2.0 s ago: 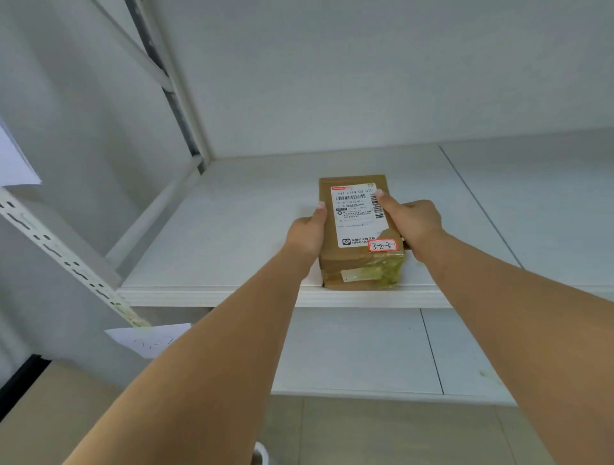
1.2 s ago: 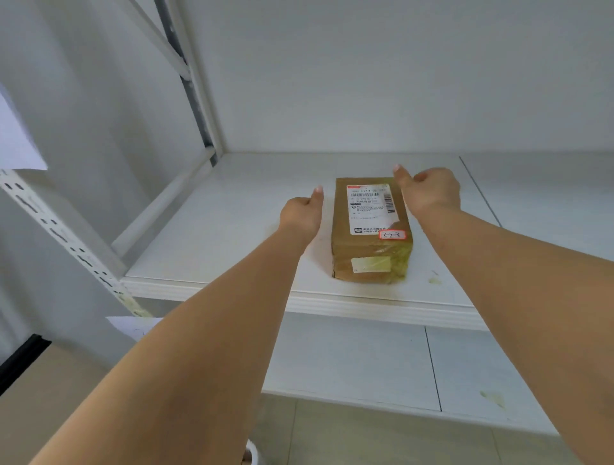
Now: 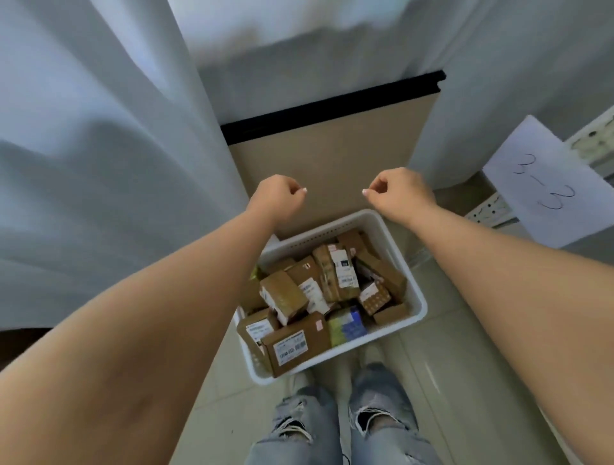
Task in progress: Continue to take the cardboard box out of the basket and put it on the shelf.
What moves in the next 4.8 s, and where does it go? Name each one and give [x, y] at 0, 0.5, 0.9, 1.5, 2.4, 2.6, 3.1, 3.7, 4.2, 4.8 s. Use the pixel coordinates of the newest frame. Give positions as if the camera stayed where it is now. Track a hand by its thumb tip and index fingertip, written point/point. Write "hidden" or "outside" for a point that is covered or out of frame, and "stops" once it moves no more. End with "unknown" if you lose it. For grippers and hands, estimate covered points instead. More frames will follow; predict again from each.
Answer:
worn taped box, tagged 3-2-4: [337, 271] [337, 271] [337, 271] [337, 275] [324, 244] [325, 246] [332, 261] [343, 229] [410, 164] hidden
left hand: [304, 187]/[302, 197] [312, 240]/[313, 245] [318, 264]/[316, 259] [329, 245]/[318, 246] [297, 243]/[300, 250] [295, 248]/[299, 258] [322, 243]/[329, 257] [328, 219]/[333, 228] [385, 146]/[391, 160] unknown
right hand: [363, 189]/[367, 197] [364, 235]/[363, 240] [358, 265]/[358, 267] [357, 273]/[354, 267] [351, 225]/[349, 238] [350, 229]/[349, 235] [348, 222]/[341, 235] [356, 217]/[349, 223] [439, 150]/[424, 164] unknown

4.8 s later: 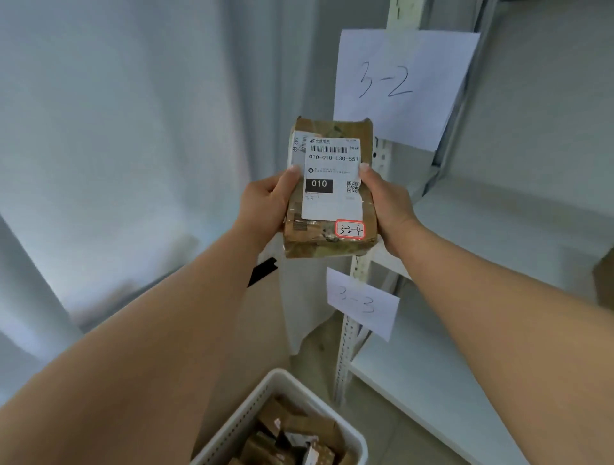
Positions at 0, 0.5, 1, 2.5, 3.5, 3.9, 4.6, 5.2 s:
worn taped box, tagged 3-2-4: [330, 188] [404, 103] [546, 181] outside outside stops
left hand: [297, 166]/[310, 189] [354, 65]/[363, 116] [499, 134]/[487, 182] outside [568, 237]/[558, 236] [313, 277]/[312, 269] [154, 440]/[152, 436] outside
right hand: [357, 167]/[347, 189] [442, 69]/[420, 100] [596, 149]/[558, 173] outside outside [357, 273]/[360, 274] [210, 409]/[214, 405] outside

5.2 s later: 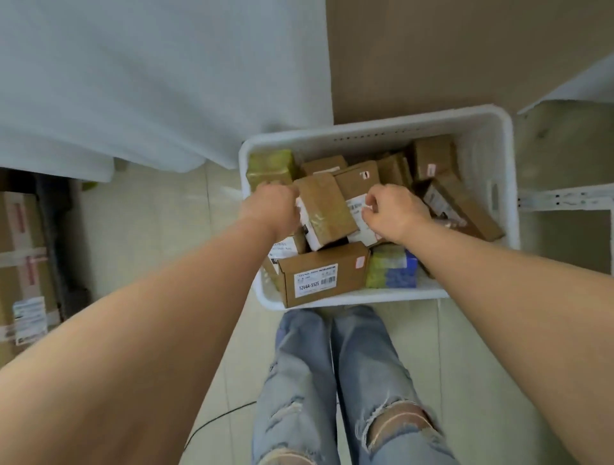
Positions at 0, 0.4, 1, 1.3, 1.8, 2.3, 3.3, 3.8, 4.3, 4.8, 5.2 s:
small brown box, tagged 3-1-3: [324, 209] [316, 208] [331, 182] [331, 181] [347, 178] [404, 180] hidden hidden hidden hidden hidden
left hand: [293, 203]/[294, 195] [281, 228]/[284, 217] [272, 205]/[272, 194] [273, 183]/[273, 182] [301, 162]/[322, 174] [364, 152]/[373, 145] unknown
right hand: [360, 202]/[365, 199] [305, 235]/[343, 197] [335, 203]/[360, 177] [346, 206]/[359, 174] [389, 152]/[369, 170] [450, 162]/[402, 173] unknown

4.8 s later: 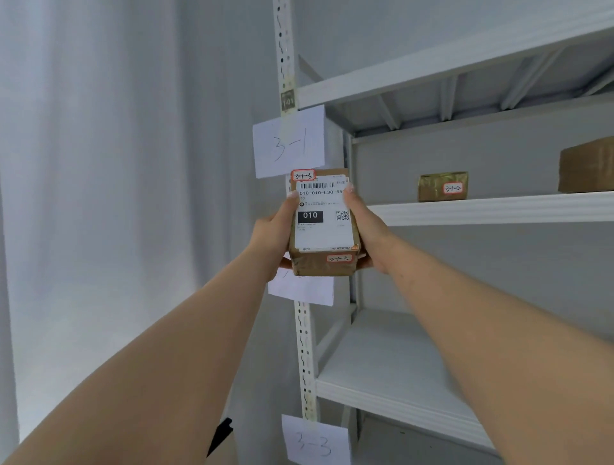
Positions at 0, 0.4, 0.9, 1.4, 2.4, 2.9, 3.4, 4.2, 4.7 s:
small brown box, tagged 3-1-3: [323, 221] [418, 171] [566, 117] [522, 168] [504, 173] hidden hidden hidden hidden
left hand: [296, 191]/[308, 216] [379, 147]/[388, 170] [496, 103]/[506, 129] [456, 165]/[469, 168] [336, 191]/[336, 196] [107, 403]/[109, 401] outside outside outside
right hand: [345, 183]/[321, 223] [419, 156]/[409, 176] [560, 97]/[546, 118] [523, 145]/[524, 159] [361, 184]/[364, 187] [143, 380]/[148, 380] outside outside outside

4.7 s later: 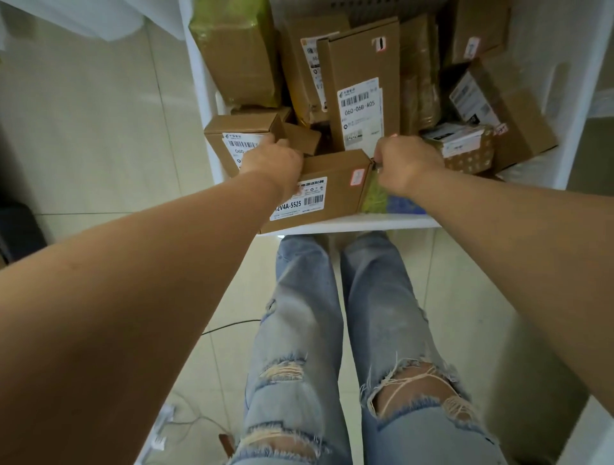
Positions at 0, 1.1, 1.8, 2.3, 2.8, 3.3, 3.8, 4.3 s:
flat brown box labeled 12V4A-5525: [315, 192] outside outside hidden hidden hidden hidden outside
left hand: [300, 189]/[290, 157] outside outside unknown
right hand: [385, 169]/[379, 157] [407, 99]/[410, 66] outside outside unknown

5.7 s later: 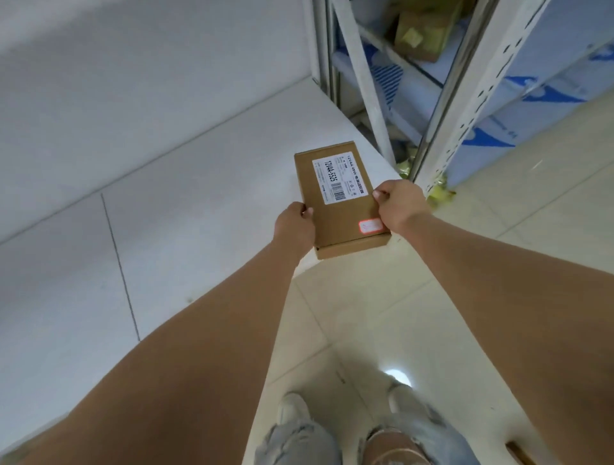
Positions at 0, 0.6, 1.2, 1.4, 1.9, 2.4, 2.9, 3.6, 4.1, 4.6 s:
flat brown box labeled 12V4A-5525: [342, 199] [337, 193] [320, 169] [320, 169] hidden hidden hidden hidden hidden hidden
left hand: [307, 207]/[309, 209] [323, 210]/[312, 197] [204, 247]/[201, 231] [16, 349]/[35, 320] unknown
right hand: [380, 190]/[373, 197] [357, 206]/[358, 189] [299, 192]/[304, 184] [82, 294]/[118, 271] unknown

